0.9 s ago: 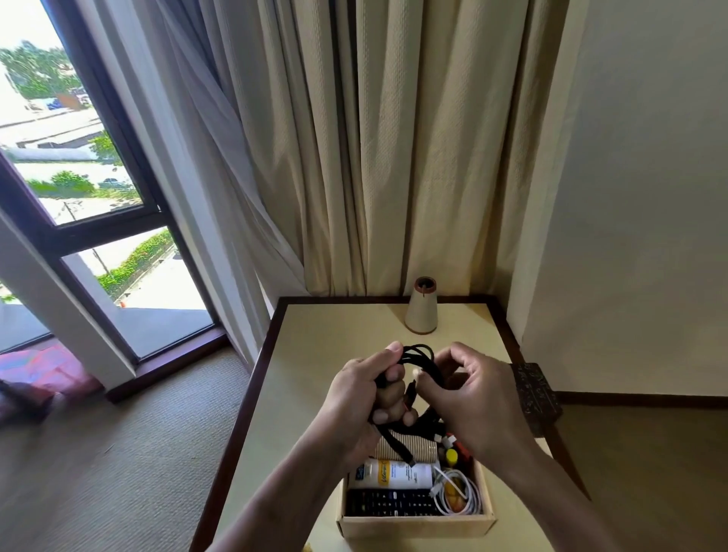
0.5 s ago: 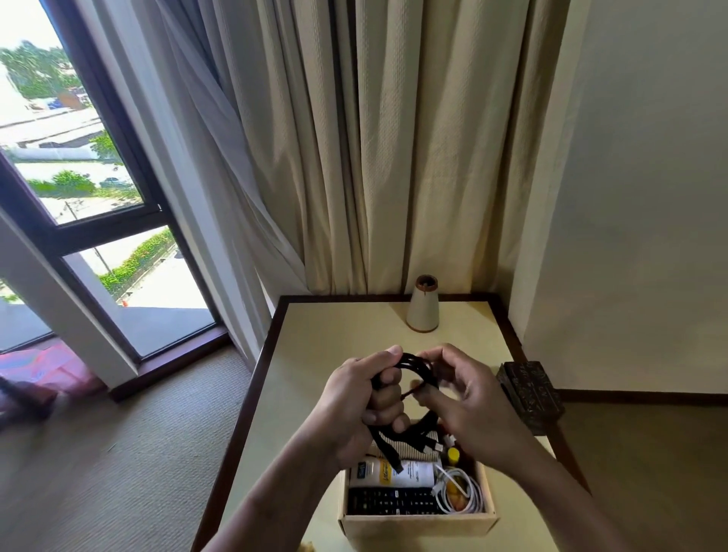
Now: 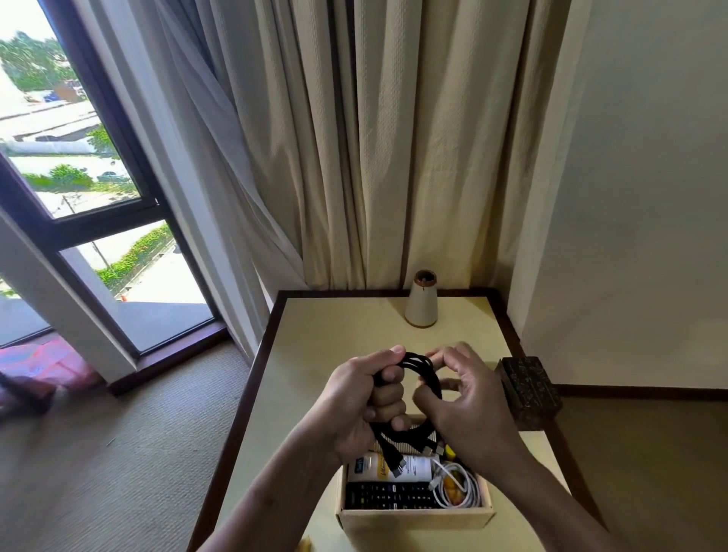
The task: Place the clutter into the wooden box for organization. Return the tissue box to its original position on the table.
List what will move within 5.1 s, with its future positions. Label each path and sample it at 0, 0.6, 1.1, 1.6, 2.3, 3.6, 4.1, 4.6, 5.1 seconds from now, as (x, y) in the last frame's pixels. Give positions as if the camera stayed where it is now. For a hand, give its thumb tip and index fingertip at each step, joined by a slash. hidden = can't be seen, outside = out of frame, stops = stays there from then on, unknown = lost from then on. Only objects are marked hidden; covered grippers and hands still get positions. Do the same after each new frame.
coiled black cable: (407, 401) (405, 399) (433, 431) (427, 480) (428, 476) (347, 342) (329, 309) (327, 302) (327, 303)
light wooden box: (414, 478) (414, 478) (414, 478) (414, 478) (414, 478) (328, 337) (314, 308) stops
left hand: (406, 349)/(390, 378) (402, 351)/(387, 383) (413, 393)/(424, 425) (383, 477)/(382, 464) (368, 487)/(372, 458) (276, 331)/(285, 322) (273, 298)/(279, 294) (276, 297)/(272, 298) (362, 382)/(353, 364)
right hand: (415, 385)/(422, 383) (443, 379)/(436, 381) (445, 420)/(430, 413) (446, 456)/(440, 464) (445, 487)/(438, 468) (378, 328)/(375, 320) (354, 297)/(348, 293) (359, 293)/(360, 291) (441, 361)/(447, 347)

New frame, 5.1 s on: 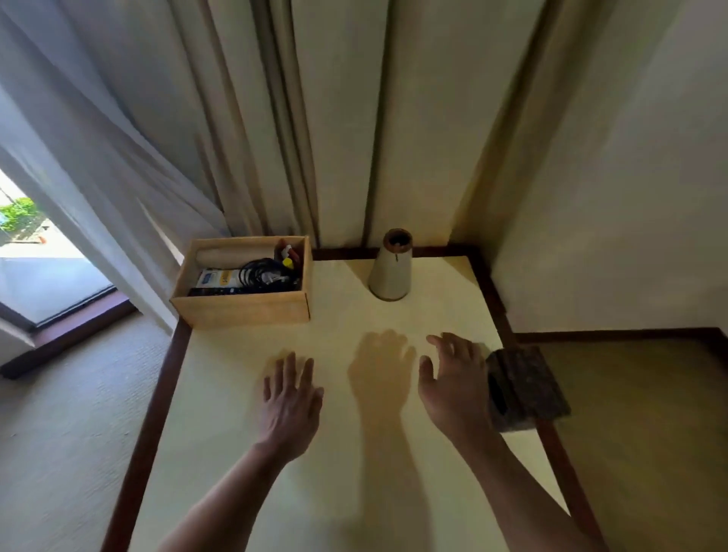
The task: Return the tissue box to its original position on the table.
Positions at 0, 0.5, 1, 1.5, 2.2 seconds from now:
dark carved tissue box: (523, 388) (494, 378) (355, 320) (351, 302) (341, 288)
left hand: (318, 388)/(306, 358) (331, 388)/(315, 373) (312, 372)/(301, 342) stops
right hand: (425, 362)/(431, 341) (486, 380)/(502, 343) (369, 305)/(380, 291) (342, 324)/(349, 288) (334, 312)/(342, 272)

